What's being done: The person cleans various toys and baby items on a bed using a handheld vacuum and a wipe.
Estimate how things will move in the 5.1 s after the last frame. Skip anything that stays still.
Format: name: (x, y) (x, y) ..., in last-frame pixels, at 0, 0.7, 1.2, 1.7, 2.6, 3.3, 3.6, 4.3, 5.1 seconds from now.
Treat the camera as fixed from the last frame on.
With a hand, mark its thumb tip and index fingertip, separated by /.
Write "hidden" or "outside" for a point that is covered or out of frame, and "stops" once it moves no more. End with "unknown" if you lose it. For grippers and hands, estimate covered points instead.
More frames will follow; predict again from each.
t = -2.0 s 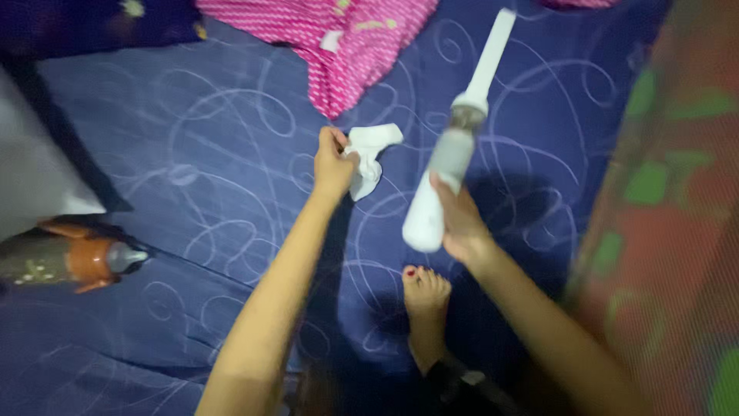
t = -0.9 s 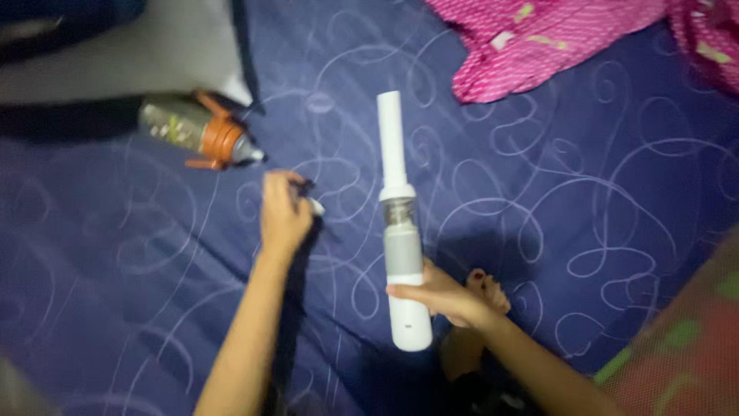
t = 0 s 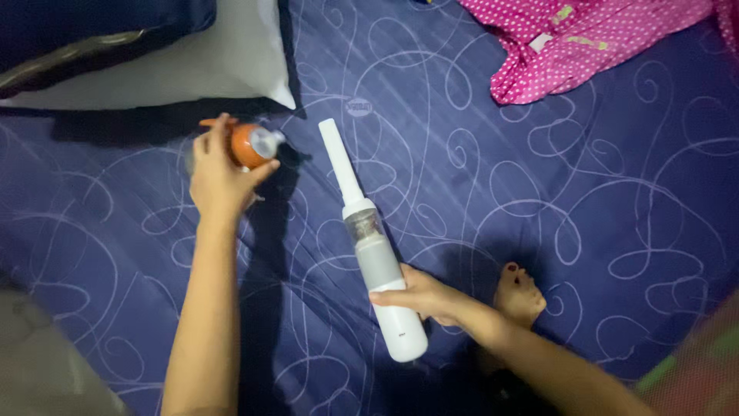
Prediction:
white handheld vacuum: (371, 245) (524, 224) (612, 252) (612, 262) (631, 278) (708, 261) (717, 265) (664, 214) (445, 146)
crumpled white wipe: hidden (419, 199) (523, 191) (514, 176) (511, 186) (527, 190) (533, 193) (505, 206) (348, 208)
baby bottle with orange handles: (237, 148) (424, 142) (538, 140) (531, 130) (534, 136) (555, 141) (567, 143) (616, 157) (616, 157)
left hand: (277, 169)/(226, 117) (445, 149)/(400, 110) (571, 151)/(527, 101) (558, 126)/(517, 87) (550, 139)/(520, 94) (565, 148)/(532, 101) (570, 151)/(538, 103) (527, 153)/(525, 140) (347, 172)/(329, 162)
right hand: (377, 293)/(379, 273) (469, 264)/(462, 258) (513, 264)/(517, 266) (508, 279)/(511, 275) (514, 279)/(498, 273) (573, 247)/(547, 240) (575, 258)/(558, 253) (556, 258)/(541, 249) (435, 194)/(436, 191)

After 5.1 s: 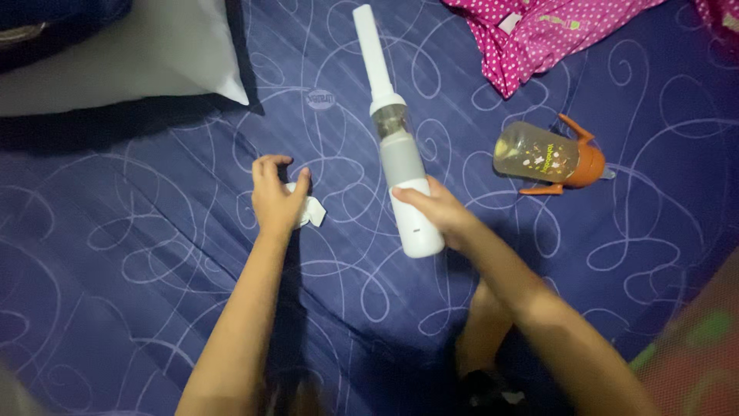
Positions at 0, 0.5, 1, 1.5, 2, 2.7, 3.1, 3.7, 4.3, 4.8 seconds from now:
white handheld vacuum: (396, 141) (466, 137) (491, 168) (498, 162) (499, 144) stops
crumpled white wipe: (309, 209) (418, 88) (443, 81) (466, 75) (482, 225) (468, 234) (459, 234) (450, 233) (438, 232) (424, 241)
round white plastic cap: hidden hidden hidden outside (534, 153) (518, 175) (510, 174) (505, 174) (477, 178) (462, 193)
left hand: (306, 170)/(286, 160) (433, 17)/outside unknown
right hand: (398, 191)/(402, 187) (457, 189)/(455, 185) (489, 213)/(492, 204) (486, 208)/(520, 187) (537, 181)/(548, 154) (537, 174)/(521, 164) (535, 174)/(514, 161) (533, 174)/(533, 152) (493, 191)/(490, 177) (478, 211)/(464, 188)

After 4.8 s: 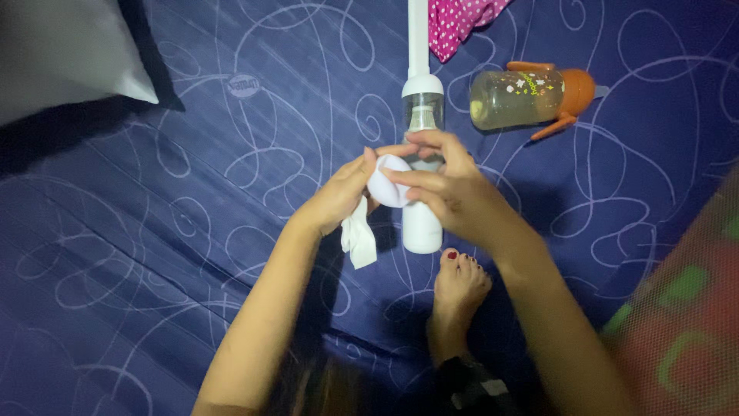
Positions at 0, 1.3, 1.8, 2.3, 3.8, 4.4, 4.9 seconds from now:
crumpled white wipe: (358, 236) (368, 235) (368, 228) (362, 222) (378, 192) (373, 204) hidden
round white plastic cap: (390, 180) (404, 168) (403, 167) (396, 165) (404, 152) (409, 163) (407, 164)
left hand: (371, 148)/(410, 152) (402, 189)/(411, 158) (398, 183)/(407, 155) (388, 179)/(397, 151) (394, 137)/(384, 142) (394, 147)/(389, 142) (400, 163)/(391, 144)
right hand: (408, 198)/(387, 176) (414, 176)/(415, 152) (427, 168)/(426, 146) (420, 167)/(414, 154) (405, 167)/(410, 127) (398, 179)/(411, 141) (398, 179)/(411, 142)

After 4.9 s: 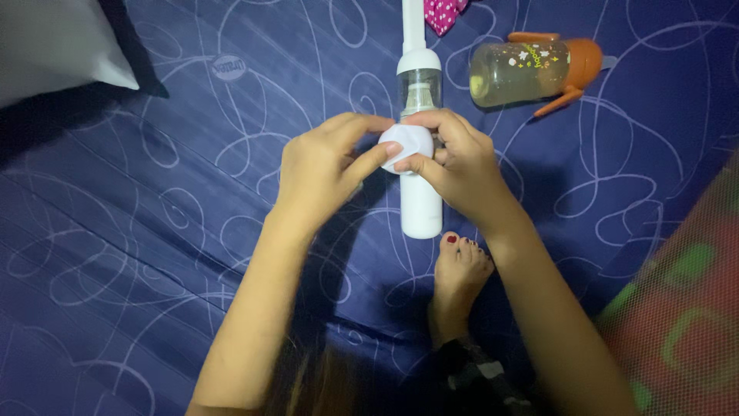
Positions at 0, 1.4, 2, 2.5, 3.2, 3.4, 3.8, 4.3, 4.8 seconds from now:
crumpled white wipe: hidden (366, 210) (369, 208) (369, 220) (371, 216) (337, 235) outside hidden hidden
round white plastic cap: (405, 147) (392, 162) (386, 154) (392, 152) (386, 155) (356, 156) (108, 344) hidden hidden
left hand: (397, 146)/(387, 126) (411, 196)/(402, 125) (403, 189)/(386, 116) (401, 174)/(392, 116) (384, 163)/(387, 123) (353, 170)/(348, 121) (139, 369)/(86, 278) unknown
right hand: (396, 164)/(409, 123) (391, 177)/(392, 128) (414, 150)/(384, 139) (414, 139)/(407, 126) (410, 138)/(398, 129) (381, 142)/(368, 133) (123, 315)/(129, 265) unknown

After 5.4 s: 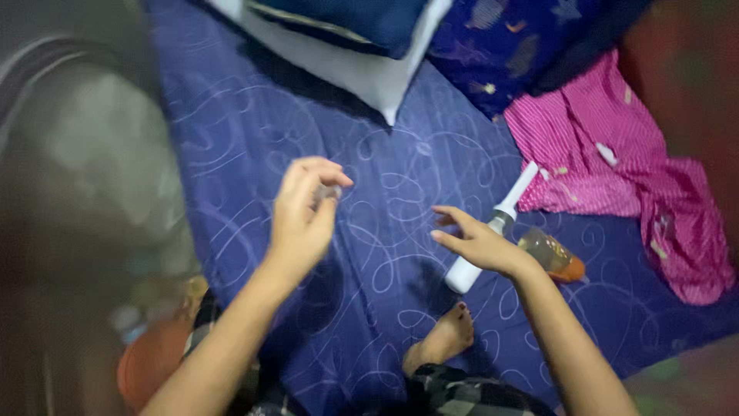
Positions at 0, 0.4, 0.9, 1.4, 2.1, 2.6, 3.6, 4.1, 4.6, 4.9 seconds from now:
white handheld vacuum: (494, 229) (486, 235) (448, 249) (453, 247) (459, 270) (442, 263) (409, 270) (414, 265) (434, 261) (420, 247)
crumpled white wipe: (327, 193) (410, 212) (432, 211) (433, 208) (435, 207) (434, 207) (431, 207) stops
left hand: (330, 195)/(344, 183) (415, 203)/(414, 188) (429, 201)/(437, 188) (432, 200)/(444, 187) (433, 202)/(445, 187) (432, 200)/(443, 187) (433, 197)/(442, 187) (434, 196)/(443, 187) (432, 197)/(440, 189) (430, 193)/(432, 190)
right hand: (435, 236)/(437, 208) (459, 256)/(500, 239) (442, 277)/(476, 252) (439, 278)/(476, 261) (453, 306)/(484, 266) (437, 296)/(472, 262) (422, 288)/(398, 282) (420, 280)/(398, 277) (434, 271)/(410, 264) (432, 276)/(419, 267)

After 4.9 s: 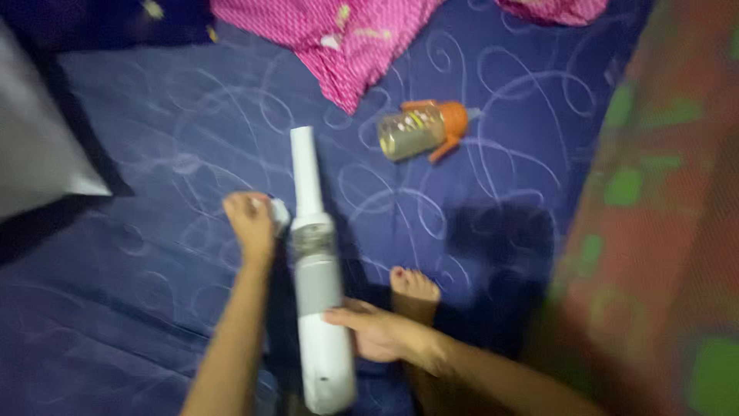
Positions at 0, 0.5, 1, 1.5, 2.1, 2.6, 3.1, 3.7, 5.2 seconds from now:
white handheld vacuum: (316, 260) (484, 185) (464, 176) (408, 187) (471, 157) (498, 76) (403, 98) (435, 76) (439, 100)
crumpled white wipe: (277, 214) (354, 107) (293, 269) hidden hidden hidden hidden hidden (379, 174)
pink polka-dot cloth: (352, 35) (352, 35) (368, 55) (290, 135) (304, 103) (221, 115) (186, 166) (208, 125) (208, 125)
left hand: (267, 201)/(264, 196) (369, 69)/(336, 26) (302, 221)/(302, 213) (235, 375)/(225, 365) (386, 117)/(370, 54) (187, 149)/(173, 139) (116, 240)/(114, 246) (307, 92)/(280, 52) (375, 123)/(380, 125)
right hand: (335, 312)/(319, 308) (485, 238)/(456, 237) (474, 228)/(445, 230) (426, 232)/(400, 249) (490, 203)/(450, 199) (522, 99)/(476, 123) (416, 129)/(377, 138) (437, 112)/(416, 121) (439, 171)/(432, 140)

